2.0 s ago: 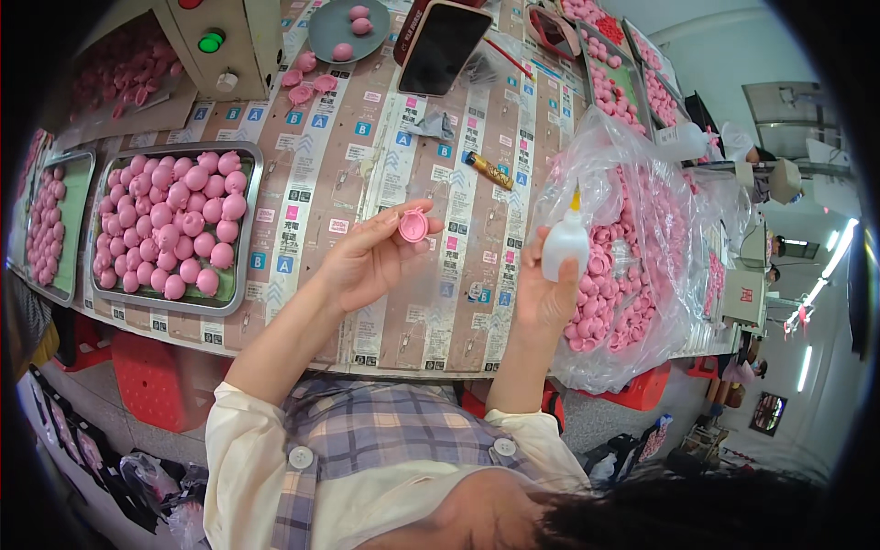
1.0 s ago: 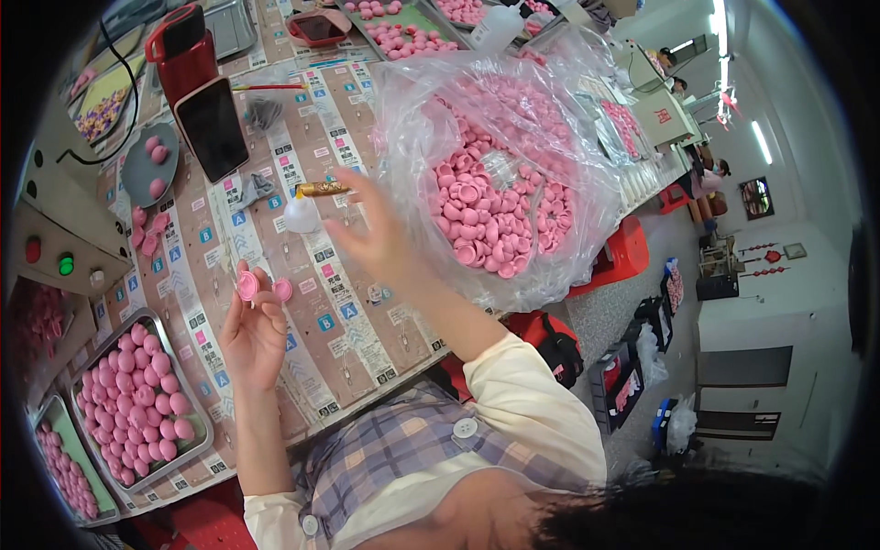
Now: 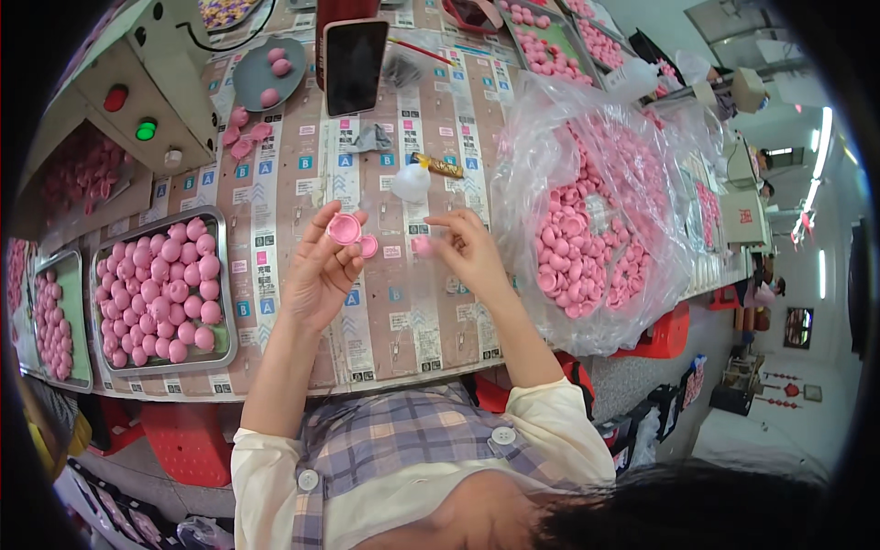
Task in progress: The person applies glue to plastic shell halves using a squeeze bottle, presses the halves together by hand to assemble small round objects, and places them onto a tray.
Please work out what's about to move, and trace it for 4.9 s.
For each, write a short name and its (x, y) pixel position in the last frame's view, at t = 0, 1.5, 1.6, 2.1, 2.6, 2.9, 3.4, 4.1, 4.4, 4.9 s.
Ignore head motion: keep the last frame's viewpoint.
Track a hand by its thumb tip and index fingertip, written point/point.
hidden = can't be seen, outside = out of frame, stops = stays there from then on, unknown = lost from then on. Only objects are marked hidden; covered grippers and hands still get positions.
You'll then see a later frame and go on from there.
pink plastic shell half: (344, 228) (382, 250) (381, 251) (384, 262) hidden hidden hidden (384, 265) (386, 265) (296, 223)
pink plastic shell half: (422, 245) (395, 249) (395, 250) (391, 257) hidden hidden hidden (392, 261) (392, 262) (301, 220)
left hand: (324, 234)/(336, 204) (383, 268)/(383, 229) (383, 268)/(384, 230) (385, 275)/(380, 243) (394, 283)/(398, 254) (389, 278)/(402, 252) (389, 276)/(400, 254) (388, 282)/(383, 245) (388, 277)/(391, 241) (305, 237)/(281, 210)
right hand: (434, 246)/(429, 229) (407, 268)/(397, 233) (408, 267)/(396, 233) (404, 269)/(393, 244) (391, 285)/(375, 256) (387, 288)/(376, 252) (385, 286)/(375, 256) (395, 274)/(374, 249) (405, 264)/(377, 239) (446, 206)/(440, 194)

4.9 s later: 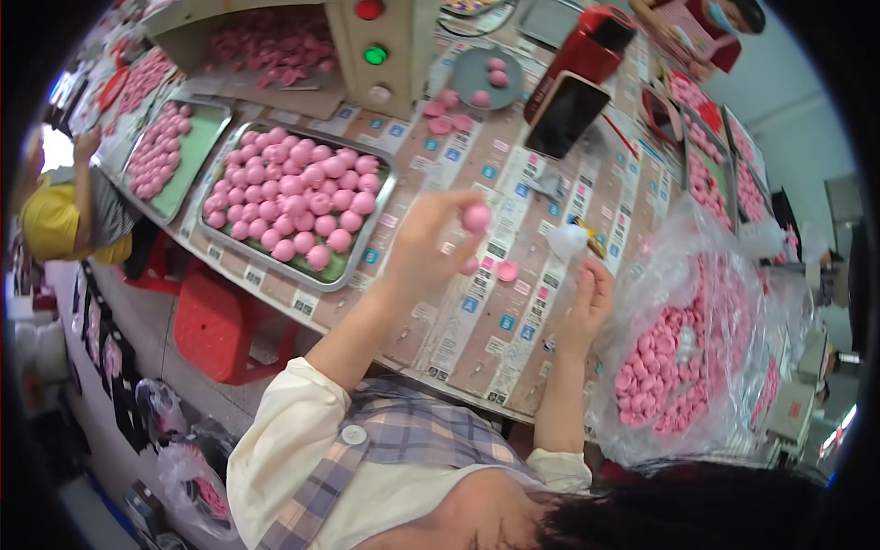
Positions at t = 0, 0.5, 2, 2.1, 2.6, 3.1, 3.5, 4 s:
white squeeze glue bottle: (567, 241) (567, 241) (529, 289) (527, 290) (572, 284) (617, 319) (591, 327) (588, 323)
pink plastic shell half: (473, 217) (228, 165) hidden hidden hidden hidden hidden hidden
pink plastic shell half: (478, 217) (232, 162) hidden hidden hidden hidden hidden hidden
pink plastic shell half: (469, 264) (469, 264) (498, 279) (501, 278) (522, 272) (528, 288) stops
left hand: (473, 232)/(468, 199) (262, 178)/(246, 159) (504, 255)/(516, 274) (507, 257)/(518, 271) (513, 273)/(526, 258) (513, 276)/(534, 269) (514, 273)/(537, 280) (514, 275)/(536, 280)
right hand: (581, 273)/(581, 261) (558, 253)/(589, 235) (525, 303)/(526, 276) (526, 303)/(525, 276) (574, 303)/(572, 273) (616, 341)/(630, 310) (567, 351)/(603, 322) (568, 347)/(604, 317)

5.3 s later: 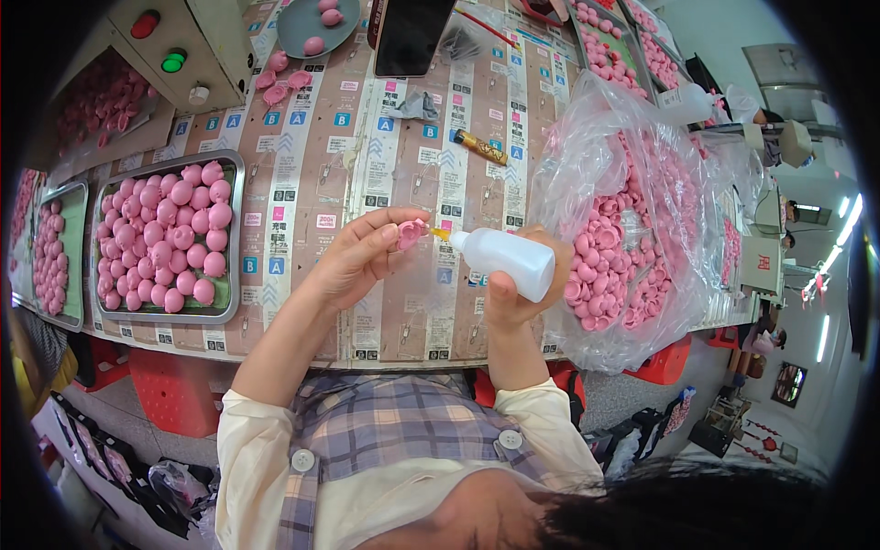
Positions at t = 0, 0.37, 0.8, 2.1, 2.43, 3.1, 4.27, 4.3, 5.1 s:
white squeeze glue bottle: (506, 260) (503, 257) (570, 222) (468, 172) stops
pink plastic shell half: (410, 234) (410, 232) (398, 217) (365, 195) (371, 193) (402, 212) (417, 241) (417, 241) hidden
pink plastic shell half: hidden hidden hidden (581, 243) (450, 238) (459, 222) (425, 237) (425, 238) hidden
left hand: (394, 228)/(420, 215) (397, 229)/(421, 215) (378, 202)/(410, 192) (345, 194)/(374, 170) (347, 191)/(371, 165) (385, 215)/(400, 181) (421, 265)/(411, 216) (423, 268)/(412, 217) (419, 261)/(427, 223)
right hand: (482, 285)/(526, 240) (474, 280)/(521, 235) (566, 238)/(583, 207) (585, 244)/(595, 234) (450, 243)/(447, 225) (459, 241)/(465, 211) (430, 252)/(424, 220) (430, 252)/(422, 221) (426, 255)/(414, 224)

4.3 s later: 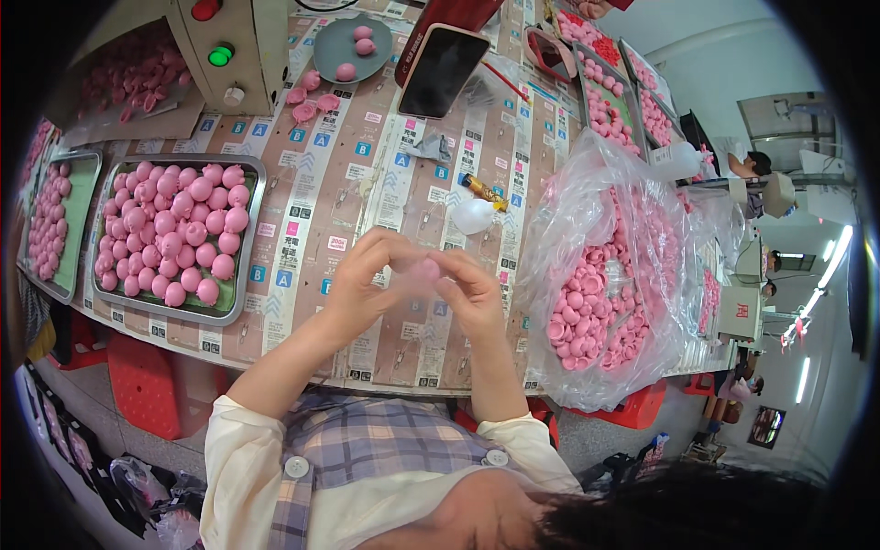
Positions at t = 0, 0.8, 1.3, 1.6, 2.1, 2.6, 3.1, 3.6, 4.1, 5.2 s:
white squeeze glue bottle: (474, 214) (474, 214) (474, 214) (474, 214) (474, 214) (474, 214) (474, 214) (474, 214) (471, 221) (479, 267)
pink plastic shell half: (422, 272) hidden hidden hidden (426, 277) (417, 242) (102, 277) hidden hidden hidden
pink plastic shell half: (430, 269) hidden hidden hidden (431, 276) (421, 239) (102, 273) hidden hidden hidden
pink plastic shell half: (402, 250) (402, 250) (402, 250) (402, 250) (402, 250) (402, 250) (402, 250) (402, 250) (404, 252) (420, 248)
left hand: (425, 297)/(420, 249) (421, 291)/(434, 256) (413, 287)/(438, 258) (417, 288)/(437, 258) (426, 290)/(433, 256) (416, 257)/(414, 222) (125, 270)/(107, 269) (208, 232)/(199, 219) (405, 261)/(411, 243) (410, 237)/(425, 230)
right hand: (433, 283)/(428, 254) (429, 286)/(420, 256) (425, 280)/(419, 256) (430, 280)/(419, 259) (448, 277)/(419, 252) (442, 255)/(424, 238) (418, 261)/(406, 254) (492, 243)/(489, 232) (454, 232)/(474, 211) (478, 281)/(473, 247)

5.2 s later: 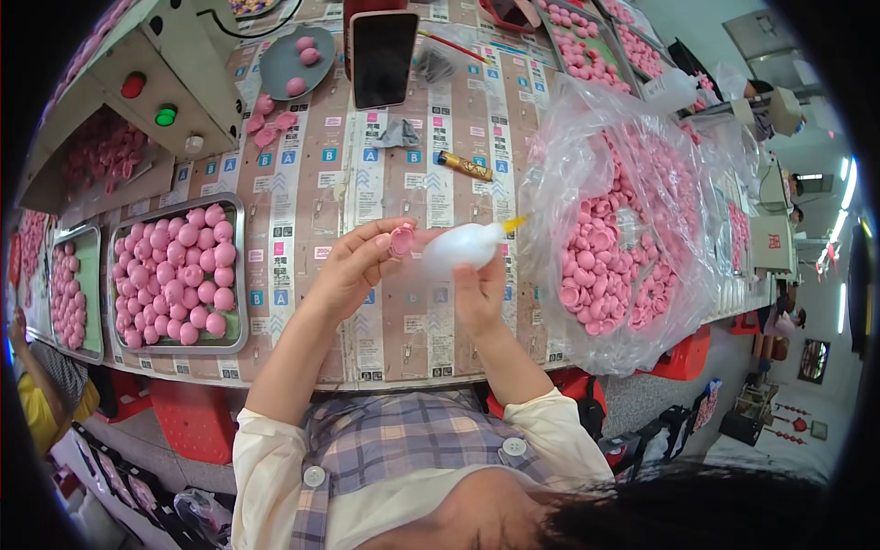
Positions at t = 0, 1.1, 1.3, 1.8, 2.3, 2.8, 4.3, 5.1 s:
white squeeze glue bottle: (461, 249) (483, 275) (486, 277) (493, 272) (496, 274) (492, 271) (440, 205) (440, 205)
pink plastic shell half: (401, 241) (415, 258) (415, 258) (415, 256) (408, 254) (408, 250) (373, 224) (354, 208)
left hand: (386, 232)/(404, 221) (398, 245)/(427, 238) (398, 245)/(427, 238) (396, 246)/(423, 238) (395, 248)/(416, 234) (398, 254)/(417, 234) (354, 221)/(384, 202) (330, 207)/(354, 181)
right hand: (460, 264)/(453, 229) (465, 302)/(507, 257) (466, 303)/(509, 258) (480, 291)/(520, 256) (486, 298)/(523, 262) (469, 296)/(518, 248) (600, 222)/(610, 211) (423, 262)/(408, 248)

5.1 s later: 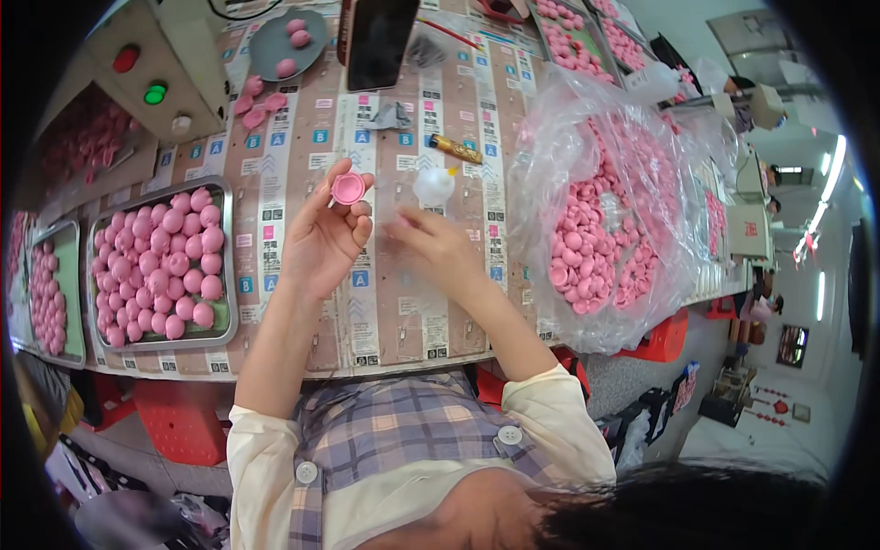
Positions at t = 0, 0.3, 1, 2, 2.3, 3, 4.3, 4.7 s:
pink plastic shell half: (348, 188) (355, 187) (407, 219) (407, 232) (406, 241) (398, 246) hidden hidden
pink plastic shell half: (395, 236) (407, 242) (419, 220) (415, 230) (413, 237) (404, 243) hidden hidden
left hand: (324, 186)/(347, 161) (329, 186)/(355, 163) (403, 230)/(406, 202) (407, 247)/(405, 218) (411, 255)/(402, 226) (415, 275)/(422, 227) (407, 258)/(418, 231) (413, 262)/(419, 227)
right hand: (414, 243)/(399, 229) (425, 254)/(425, 227) (425, 236)/(425, 199) (425, 244)/(418, 213) (423, 250)/(414, 221) (419, 246)/(401, 224) stops

